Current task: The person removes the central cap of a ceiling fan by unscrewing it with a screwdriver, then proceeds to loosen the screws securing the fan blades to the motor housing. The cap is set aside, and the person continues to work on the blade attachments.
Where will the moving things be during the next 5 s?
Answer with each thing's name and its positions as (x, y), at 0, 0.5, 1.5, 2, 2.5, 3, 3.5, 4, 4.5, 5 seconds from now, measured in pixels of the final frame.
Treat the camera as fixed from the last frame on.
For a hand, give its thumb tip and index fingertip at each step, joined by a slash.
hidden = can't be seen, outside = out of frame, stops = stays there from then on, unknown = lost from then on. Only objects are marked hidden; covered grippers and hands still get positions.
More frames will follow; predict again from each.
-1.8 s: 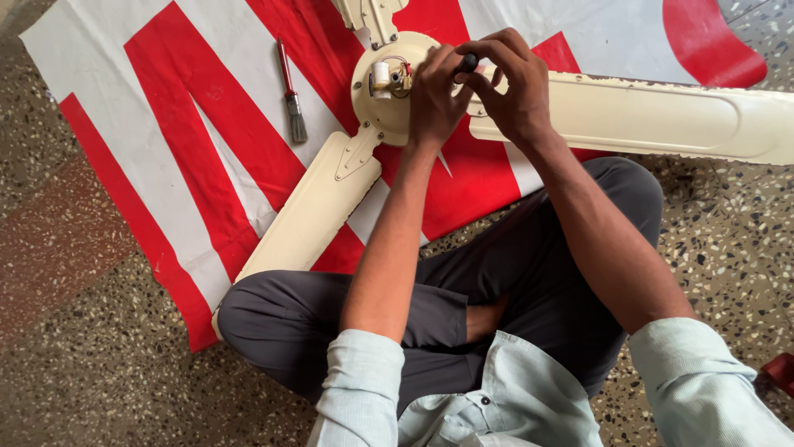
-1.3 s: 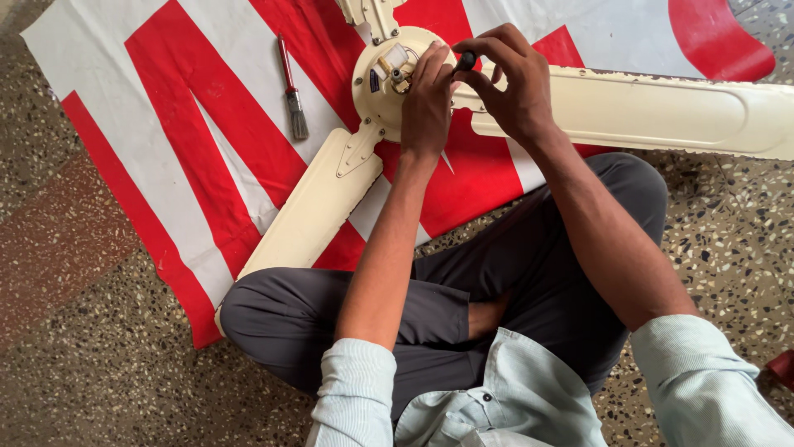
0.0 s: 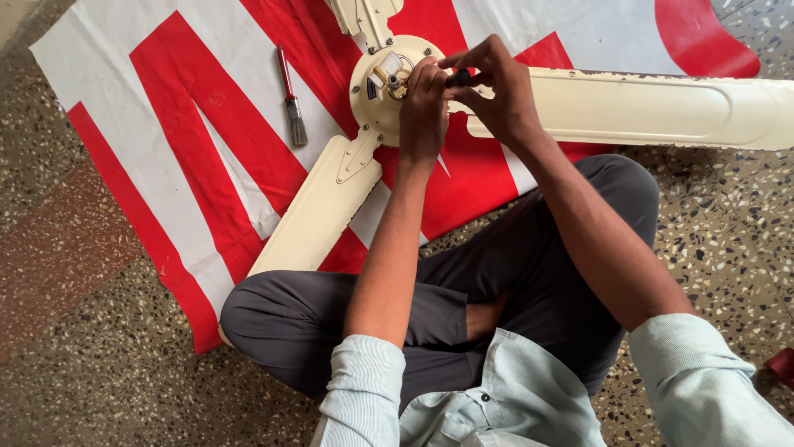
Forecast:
black-handled screwdriver: (460, 78) (452, 77) (463, 71) (465, 70) (464, 71) (447, 93) (378, 123) (376, 122) (378, 134) (381, 131)
left hand: (444, 82)/(443, 74) (448, 86)/(446, 72) (454, 88)/(445, 76) (458, 89)/(449, 80) (458, 89)/(450, 82) (399, 140)/(389, 129) (388, 131)/(373, 125) (392, 131)/(378, 126) stops
right hand: (444, 91)/(464, 63) (447, 86)/(447, 63) (476, 68)/(461, 58) (476, 70)/(464, 58) (475, 69)/(461, 60) (459, 92)/(444, 78) (392, 119)/(370, 110) (389, 121)/(370, 108) (379, 143)/(381, 123) (386, 138)/(393, 123)

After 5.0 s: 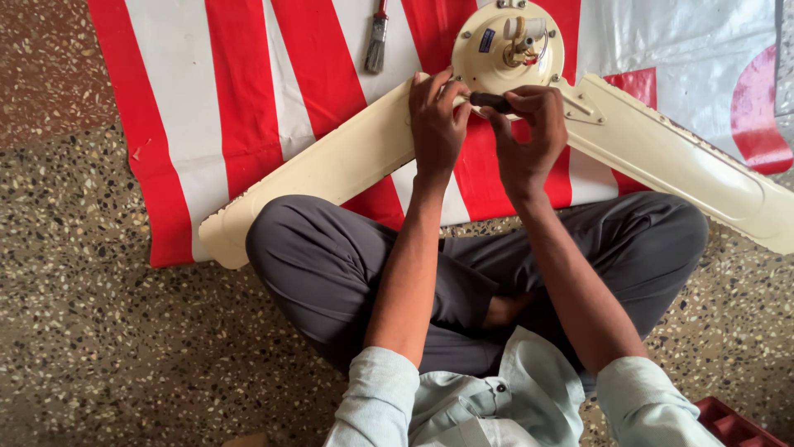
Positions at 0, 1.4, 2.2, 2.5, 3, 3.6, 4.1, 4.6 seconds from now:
black-handled screwdriver: (488, 101) (484, 53) (481, 79) (483, 81) (495, 72) (497, 82) (507, 90) (506, 90)
cream three-blade ceiling fan: (509, 56) (505, 79) (517, 66) stops
left hand: (466, 101)/(460, 91) (477, 96)/(465, 96) (480, 99)/(468, 94) (480, 97)/(467, 94) (477, 97)/(468, 92) (480, 99)/(470, 92) stops
right hand: (483, 109)/(512, 98) (475, 43)/(499, 23) (481, 80)/(478, 64) (486, 82)/(481, 66) (493, 71)/(505, 45) (516, 81)/(501, 64) (527, 93)/(518, 71) (526, 94)/(517, 74)

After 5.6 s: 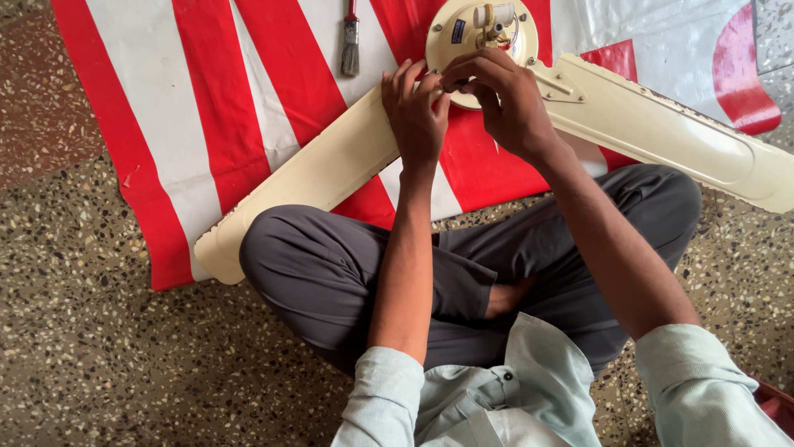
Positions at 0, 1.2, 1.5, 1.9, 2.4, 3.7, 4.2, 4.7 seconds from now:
black-handled screwdriver: (454, 84) (451, 84) (452, 84) (459, 93) (467, 89) (478, 87) (459, 85) (451, 79)
right hand: (474, 84)/(451, 79) (457, 96)/(444, 75) (449, 93)/(446, 67) (453, 108)/(465, 78) (471, 110)/(483, 78) (472, 93)/(506, 96) (458, 85)/(470, 74) (448, 80)/(466, 72)

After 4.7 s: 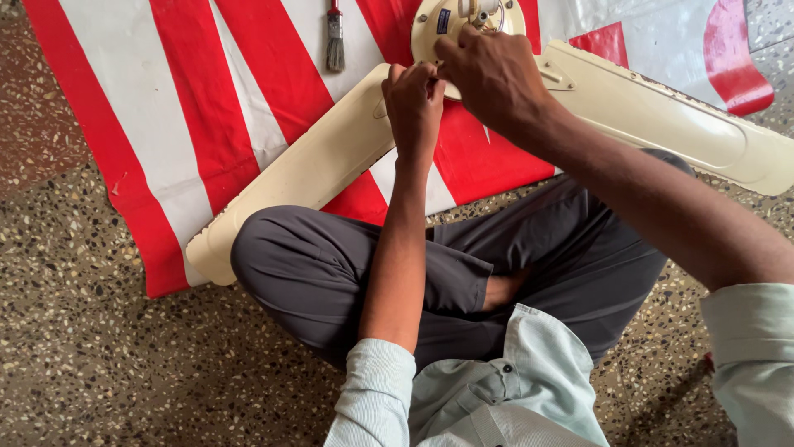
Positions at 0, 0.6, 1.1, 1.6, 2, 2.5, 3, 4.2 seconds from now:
right hand: (437, 69)/(455, 60) (455, 68)/(454, 50) (441, 82)/(465, 70) (459, 74)/(457, 57) (449, 70)/(465, 63) (445, 73)/(465, 59) (437, 70)/(459, 52) (447, 67)/(458, 54)

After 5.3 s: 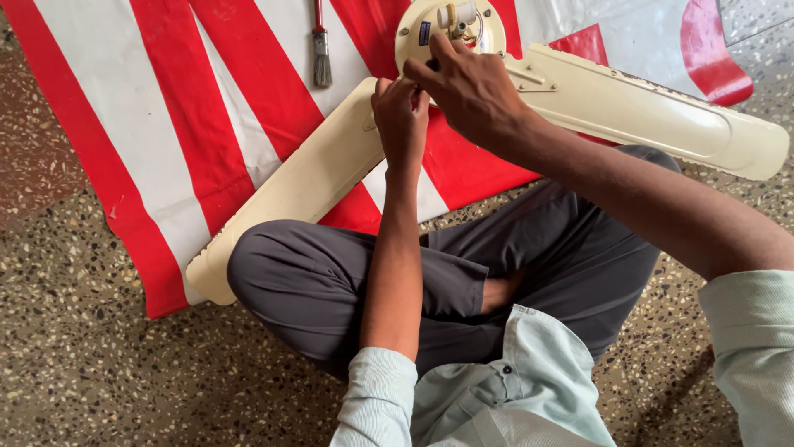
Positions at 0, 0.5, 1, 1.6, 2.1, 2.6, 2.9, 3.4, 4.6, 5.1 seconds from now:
cream three-blade ceiling fan: (450, 46) (453, 39) (458, 45) (461, 41) (460, 36) (453, 33) stops
right hand: (428, 92)/(421, 69) (433, 94)/(432, 64) (450, 84)/(436, 65) (442, 82)/(448, 46) (440, 75)/(436, 61) (424, 70)/(451, 49) (432, 72)/(437, 57) (416, 77)/(441, 54) (425, 72)/(440, 47) (431, 71)/(439, 46)

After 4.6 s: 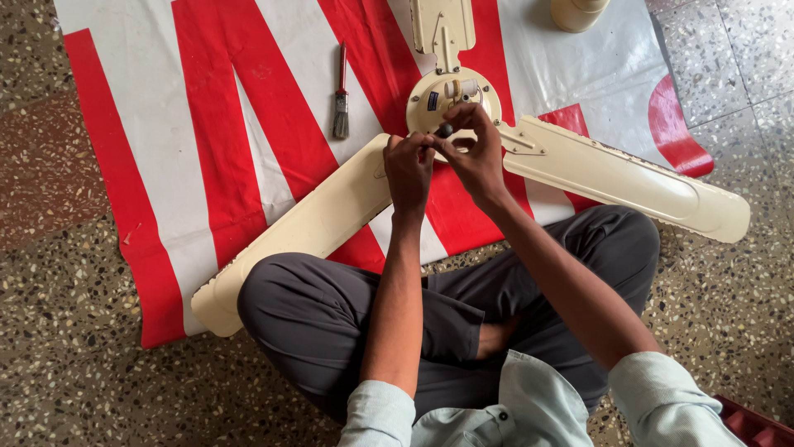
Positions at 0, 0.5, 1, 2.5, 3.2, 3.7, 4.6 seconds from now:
right hand: (429, 141)/(443, 122) (434, 140)/(442, 122) (428, 144)/(439, 122) (436, 147)/(443, 124) (451, 138)/(435, 129) (451, 142)/(437, 132) (432, 131)/(448, 130)

